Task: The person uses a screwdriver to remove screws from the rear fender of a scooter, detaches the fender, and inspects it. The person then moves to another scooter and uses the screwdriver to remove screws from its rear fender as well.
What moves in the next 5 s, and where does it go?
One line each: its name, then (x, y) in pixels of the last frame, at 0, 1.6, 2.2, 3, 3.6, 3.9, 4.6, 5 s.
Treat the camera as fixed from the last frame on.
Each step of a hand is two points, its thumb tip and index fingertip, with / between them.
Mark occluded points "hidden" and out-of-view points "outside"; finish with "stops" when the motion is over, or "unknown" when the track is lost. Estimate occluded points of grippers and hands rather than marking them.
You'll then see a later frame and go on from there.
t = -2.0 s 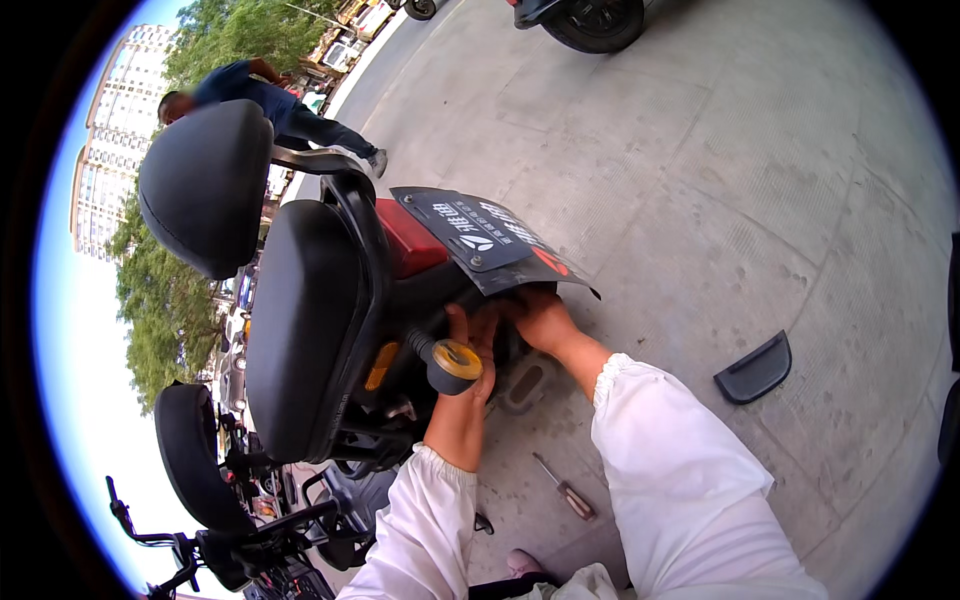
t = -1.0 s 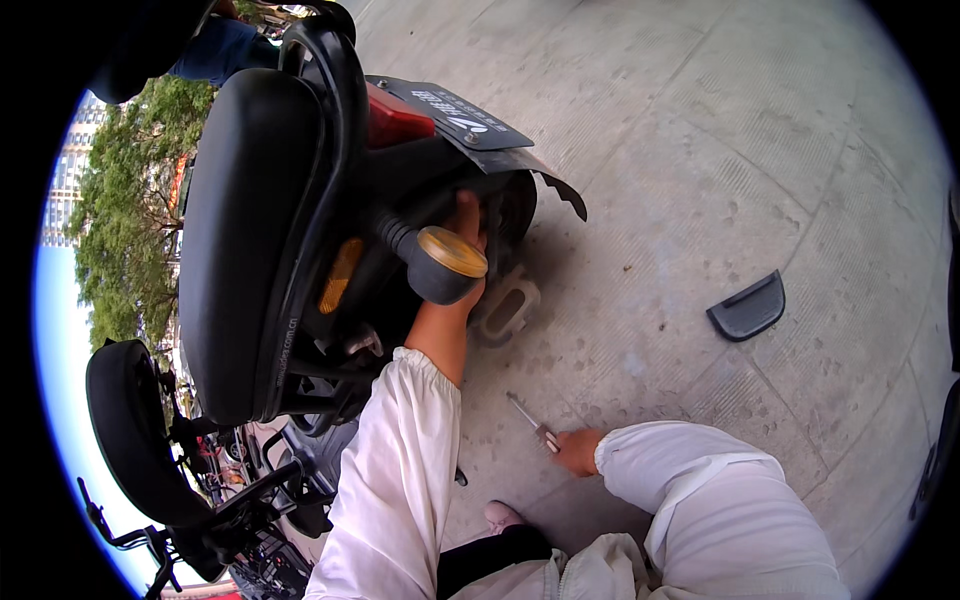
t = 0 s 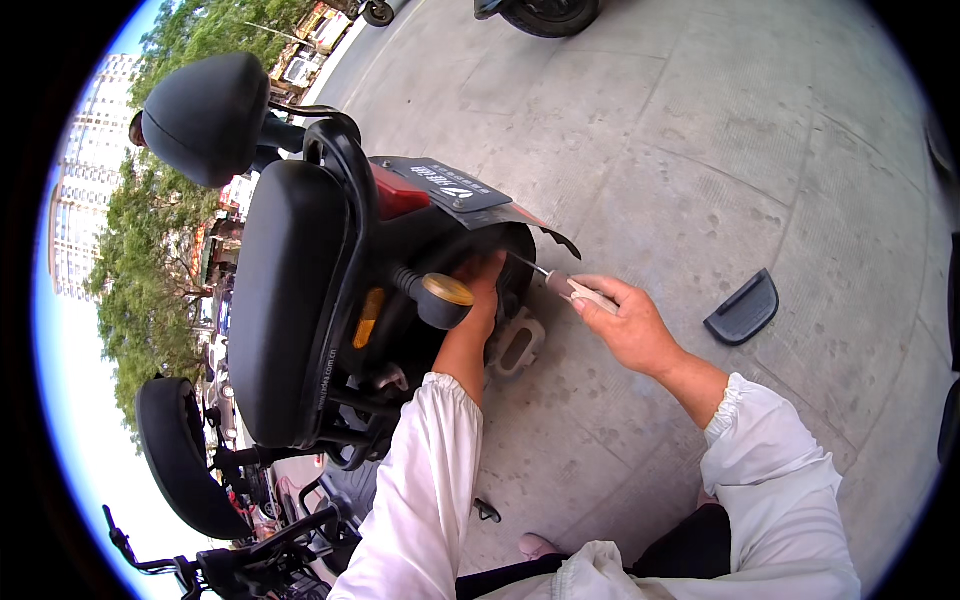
left hand: (498, 257)/(491, 248) (482, 250)/(493, 250) stops
right hand: (580, 303)/(576, 286) (576, 293)/(583, 296) (580, 291)/(581, 280) (589, 289)/(589, 271) (586, 302)/(584, 283) (584, 306)/(581, 295) (590, 296)/(597, 277) (583, 314)/(589, 298)

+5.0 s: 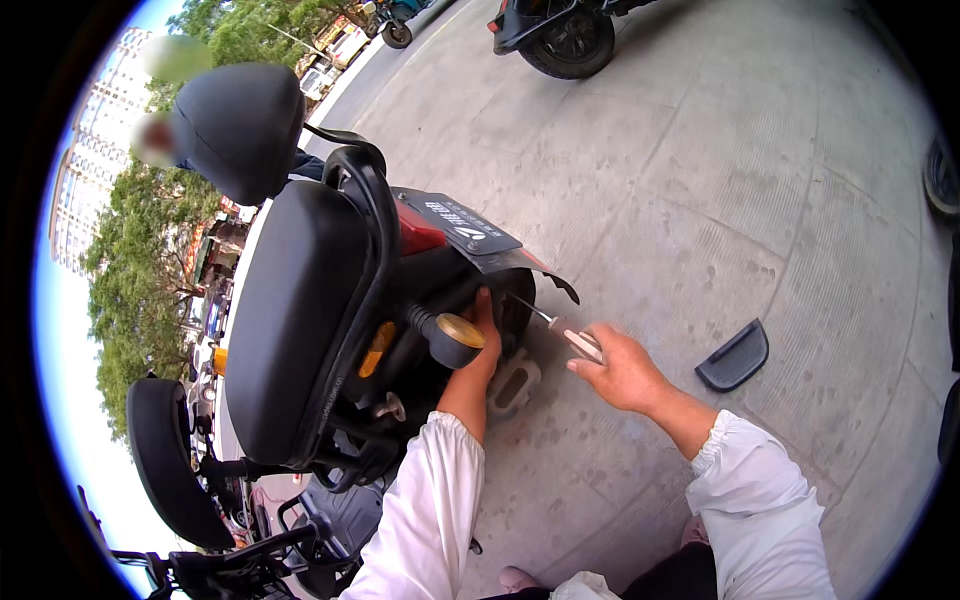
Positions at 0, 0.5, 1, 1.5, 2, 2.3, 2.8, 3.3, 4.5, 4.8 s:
right hand: (578, 358)/(585, 343) (593, 334)/(581, 334) (585, 331)/(573, 343) (591, 337)/(579, 356) (590, 340)/(578, 355) (583, 357)/(591, 327) (584, 363)/(591, 334) (583, 362)/(589, 329) (578, 350)/(591, 337) (568, 359)/(573, 350)

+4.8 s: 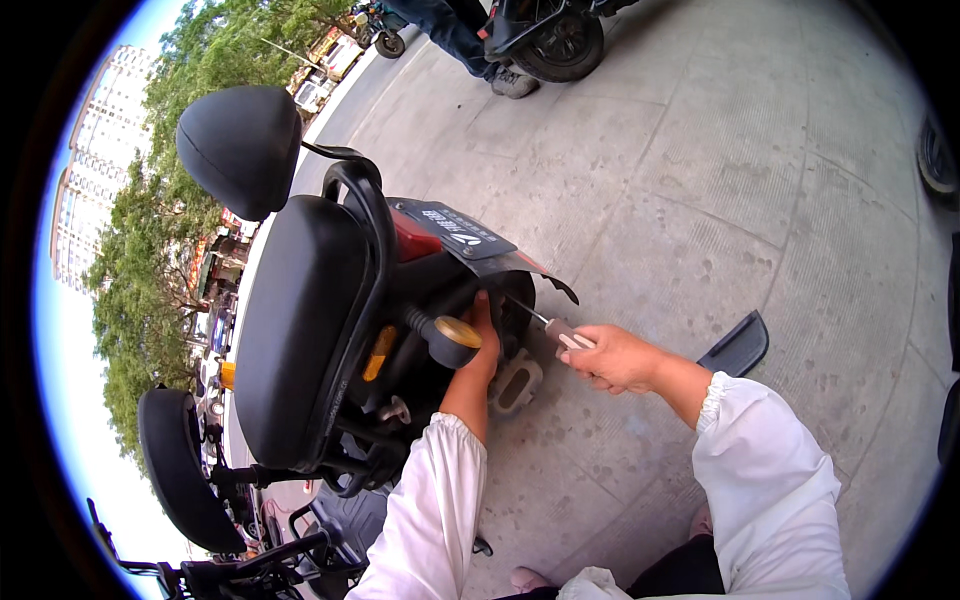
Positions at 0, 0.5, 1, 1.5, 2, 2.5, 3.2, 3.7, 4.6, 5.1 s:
left hand: (480, 294)/(489, 300) (484, 292)/(494, 299) (480, 296)/(491, 303) (477, 296)/(489, 302) (483, 294)/(491, 299) (481, 293)/(489, 299) (478, 294)/(491, 300) (476, 294)/(491, 300) (484, 295)/(498, 299) (444, 316)/(450, 306)
right hand: (567, 357)/(572, 349) (572, 358)/(562, 351) (569, 351)/(572, 348) (571, 351)/(580, 348) (572, 356)/(571, 351) (578, 359)/(596, 345) (583, 355)/(607, 340) (592, 333)/(601, 337) (597, 351)/(596, 346) (574, 361)/(596, 341)

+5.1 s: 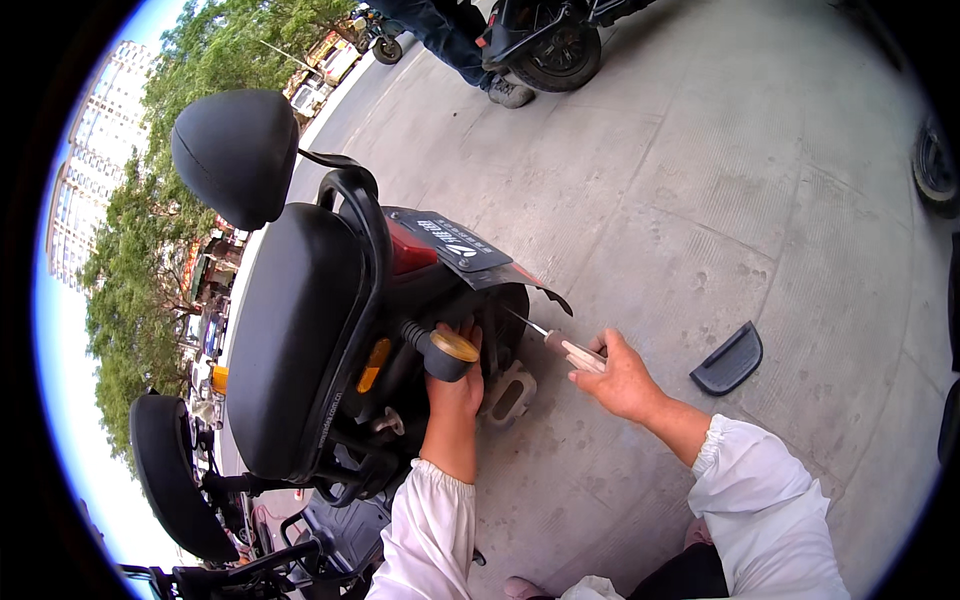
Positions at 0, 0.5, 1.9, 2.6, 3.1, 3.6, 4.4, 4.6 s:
screwdriver with brown and cream handle: (557, 340) (554, 347) (600, 378) (644, 501) (649, 512) stops
black plastic rear fender: (502, 318) (502, 318) (502, 318) (502, 318) (432, 376) (437, 362) (436, 352) (431, 358)
left hand: (441, 327)/(447, 317) (430, 324)/(427, 314) (490, 302)/(498, 294) (618, 401)/(623, 409) (443, 475)/(452, 463) (446, 426)/(449, 419) (422, 435)/(417, 421) (413, 437)/(416, 421)
right hand: (571, 373)/(593, 353) (570, 375)/(582, 370) (620, 405)/(624, 390) (655, 485)/(658, 471) (488, 375)/(460, 332) (468, 321)/(450, 292) (480, 302)/(465, 267) (483, 302)/(465, 266)

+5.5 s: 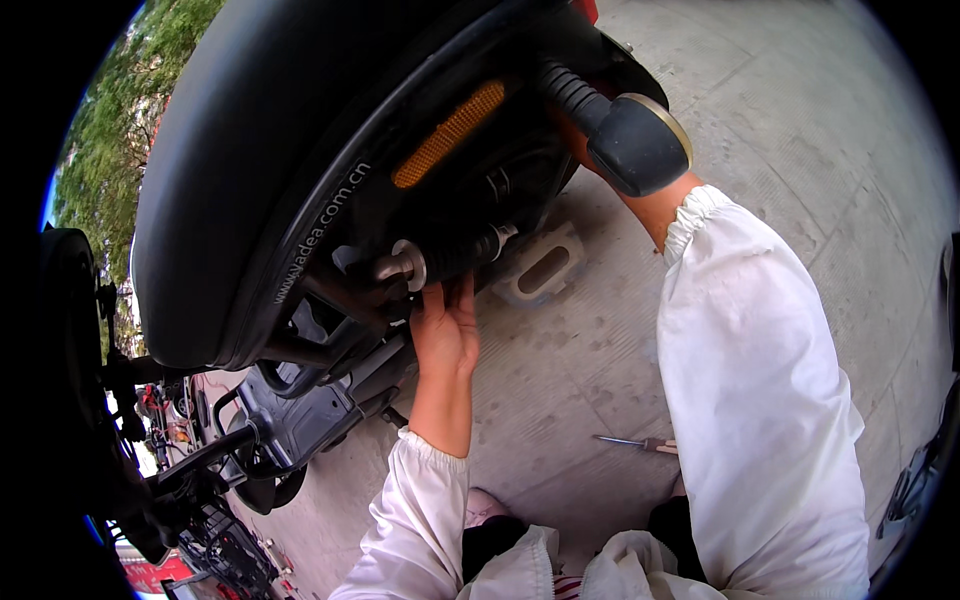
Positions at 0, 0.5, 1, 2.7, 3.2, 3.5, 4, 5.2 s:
black plastic rear fender: (535, 150) (534, 154) (562, 154) (586, 164) (576, 160) (563, 164) (561, 170) (622, 144)
left hand: (431, 268)/(436, 248) (415, 281)/(426, 253) (435, 260)/(447, 226) (507, 157)/(504, 141) (487, 147)/(503, 131) (486, 153)/(504, 141) (502, 156)/(513, 150) (148, 307)/(163, 318)
right hand: (579, 111)/(568, 76) (560, 122)/(539, 96) (611, 92)/(590, 73) (675, 107)/(675, 93) (682, 92)/(660, 84) (687, 98)/(670, 84) (696, 96)/(673, 85) (703, 110)/(677, 101)

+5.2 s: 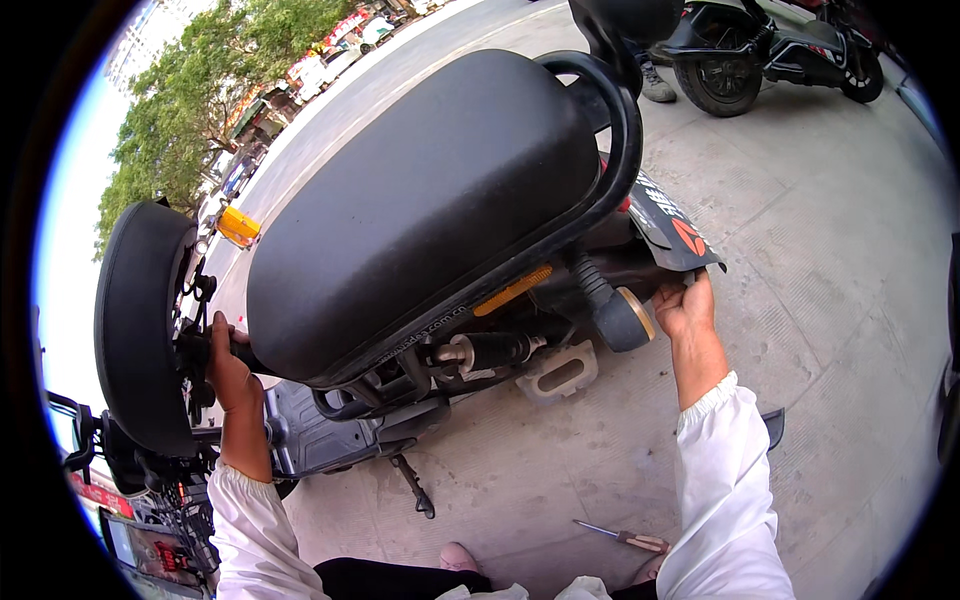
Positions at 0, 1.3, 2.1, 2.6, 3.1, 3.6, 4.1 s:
black plastic rear fender: (630, 279) (655, 215) (619, 280) (618, 278) (614, 296) (588, 299) (629, 279)
left hand: (221, 312)/(231, 325) (229, 276)/(245, 290) (234, 287)/(251, 301) (236, 280)/(252, 297) (243, 274)/(256, 291) (234, 282)/(254, 311) (238, 284)/(254, 310)
right hand: (700, 257)/(680, 247) (690, 217)/(694, 191) (605, 227)/(592, 189) (614, 220)/(608, 179) (607, 231)/(611, 188) (540, 251)/(543, 218) (559, 213)/(567, 181)

